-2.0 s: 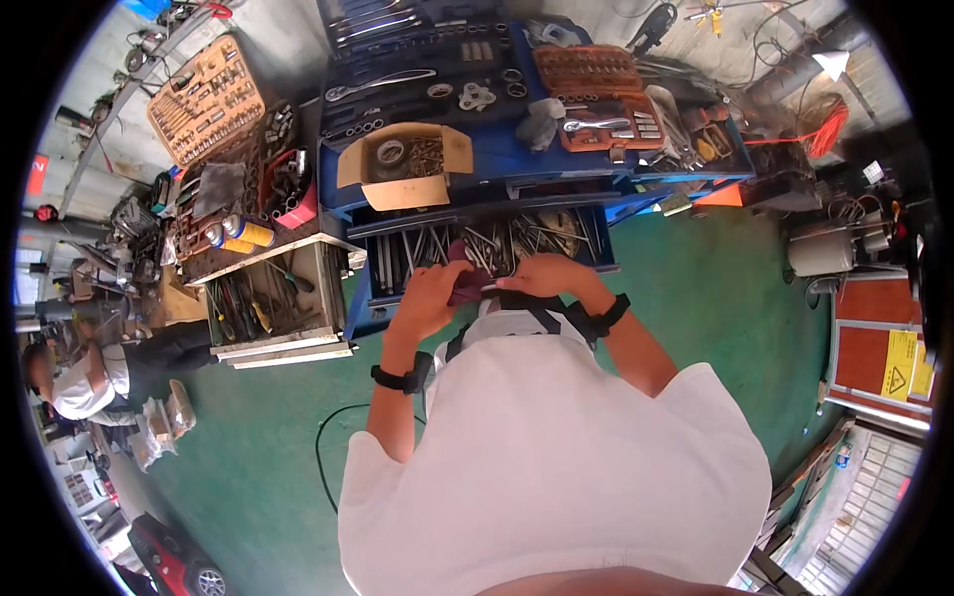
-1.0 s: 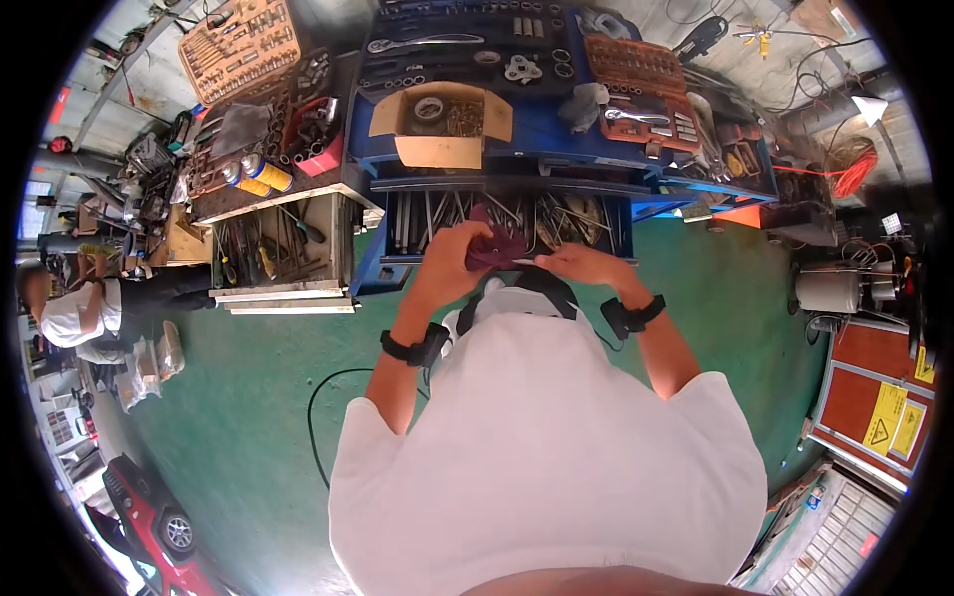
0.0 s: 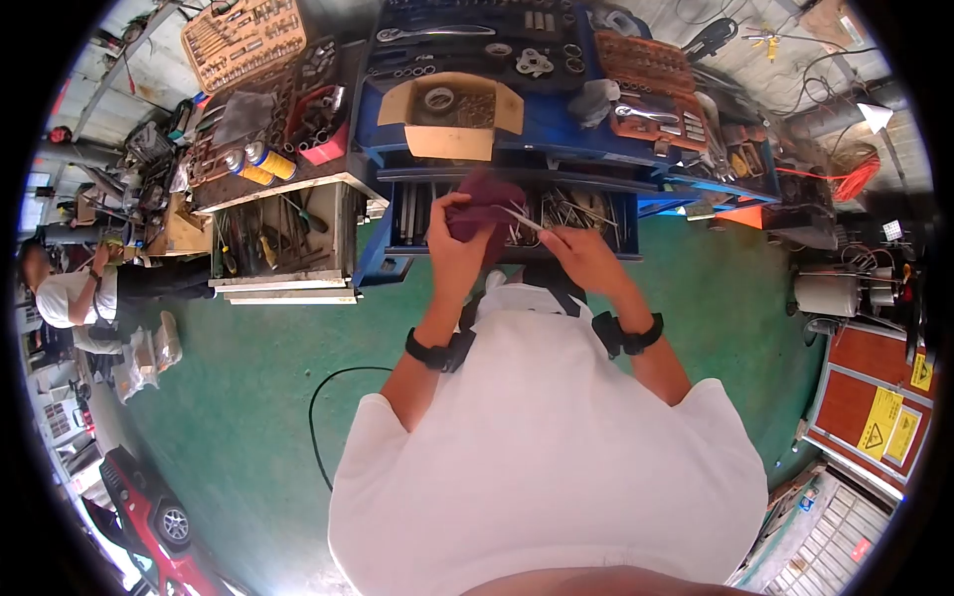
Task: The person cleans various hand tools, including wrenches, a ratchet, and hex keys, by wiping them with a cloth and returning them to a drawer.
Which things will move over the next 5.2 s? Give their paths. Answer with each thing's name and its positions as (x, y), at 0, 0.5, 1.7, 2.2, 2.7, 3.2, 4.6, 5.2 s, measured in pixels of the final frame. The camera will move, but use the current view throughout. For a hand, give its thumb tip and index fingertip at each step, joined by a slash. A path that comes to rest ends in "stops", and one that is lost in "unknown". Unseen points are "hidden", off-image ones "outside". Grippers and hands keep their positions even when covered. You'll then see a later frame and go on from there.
maroon cloth: (484, 209) (478, 224) (511, 305) (507, 281) (505, 284) (527, 262) (522, 218) (597, 239)
long silver hex key: (520, 219) (517, 246) (537, 284) (543, 273) (550, 261) hidden (529, 245) hidden
left hand: (493, 225)/(472, 203) (486, 248)/(483, 212) (515, 321)/(535, 286) (482, 244)/(500, 238) (507, 274)/(513, 253) (517, 232)/(519, 220) (521, 237)/(501, 206) (615, 257)/(612, 208)
right hand: (541, 238)/(560, 252) (533, 255)/(548, 253) (550, 293)/(571, 280) (534, 269)/(529, 273) (563, 271)/(587, 262) (556, 256)/(569, 263) (545, 252)/(567, 286) (621, 223)/(621, 221)

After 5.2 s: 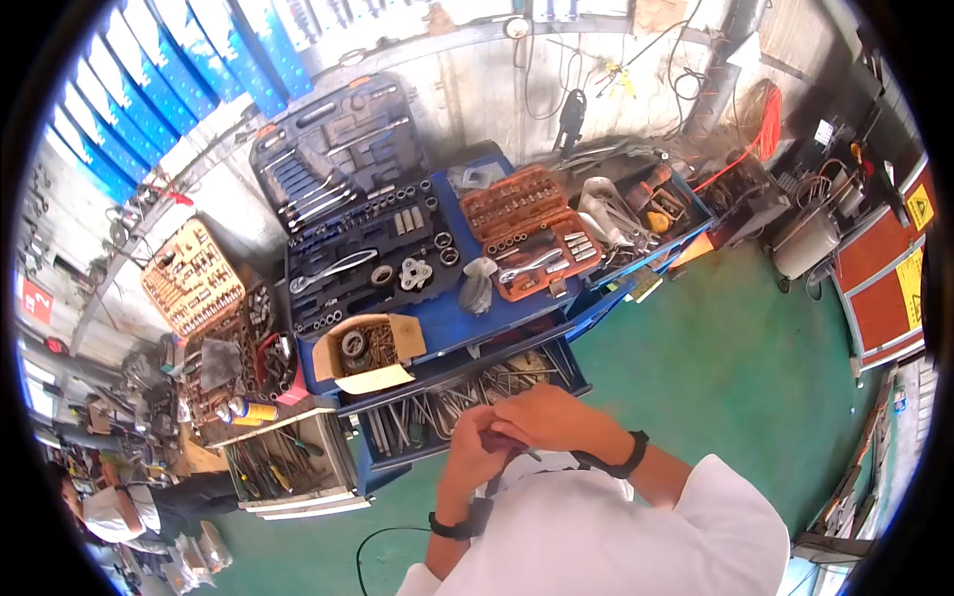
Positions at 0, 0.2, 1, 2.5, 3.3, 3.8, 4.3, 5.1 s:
maroon cloth: (496, 440) (509, 427) (541, 405) (574, 407) (563, 415) (564, 404) (498, 411) (538, 372)
long silver hex key: hidden hidden hidden hidden (604, 418) (596, 399) (589, 382) (579, 378)
left hand: (519, 445)/(499, 408) (522, 434)/(505, 401) (553, 421)/(532, 396) (601, 432)/(564, 387) (571, 424)/(558, 405) (570, 412)/(556, 395) (514, 418)/(497, 402) (555, 381)/(551, 372)
right hand: (502, 427)/(507, 420) (513, 415)/(523, 411) (557, 405)/(565, 405) (588, 403)/(586, 407) (619, 417)/(616, 413) (606, 412)/(604, 413) (608, 395)/(622, 390) (611, 380)/(602, 372)

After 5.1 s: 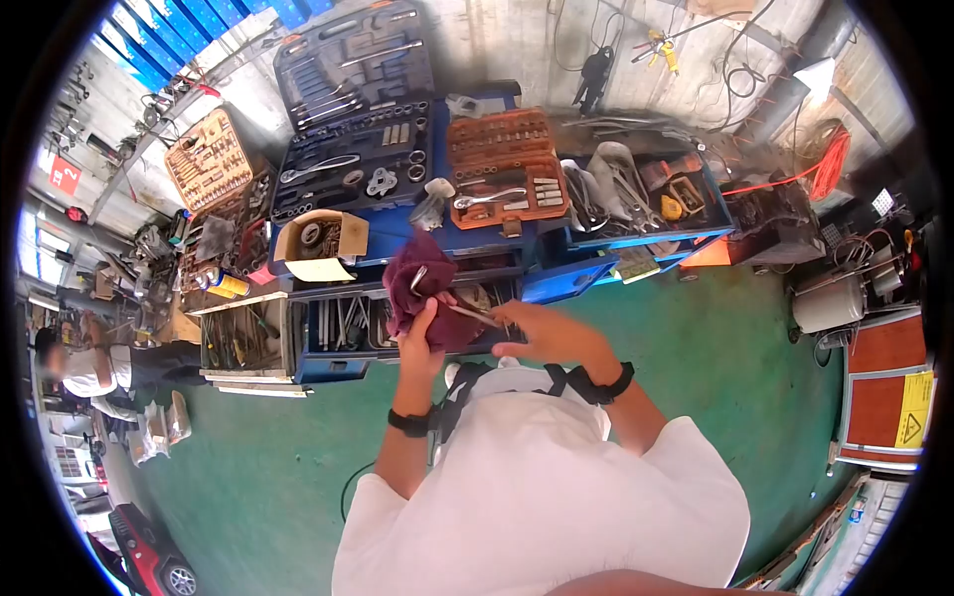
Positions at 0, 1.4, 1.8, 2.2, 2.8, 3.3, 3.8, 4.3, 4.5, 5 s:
maroon cloth: (425, 291) (442, 354) (372, 352) (389, 355) (355, 338) (341, 352) (335, 369) (346, 358) (355, 348) (337, 382)
long silver hex key: (468, 313) (469, 358) (477, 338) (498, 313) hidden hidden hidden hidden hidden hidden
left hand: (438, 305)/(441, 296) (439, 366)/(433, 353) (379, 354)/(369, 347) (387, 363)/(380, 353) (362, 356)/(353, 341) (345, 360)/(334, 351) (327, 360)/(324, 363) (350, 359)/(343, 347) (358, 352)/(353, 342) (365, 348)/(361, 346)
right hand: (500, 327)/(499, 317) (489, 358)/(511, 360) (490, 340)/(510, 350) (516, 317)/(526, 335) (501, 308)/(515, 304) (501, 311)/(509, 319) (503, 310)/(514, 314) (504, 308)/(515, 308) (503, 309)/(515, 307) (402, 325)/(403, 318)

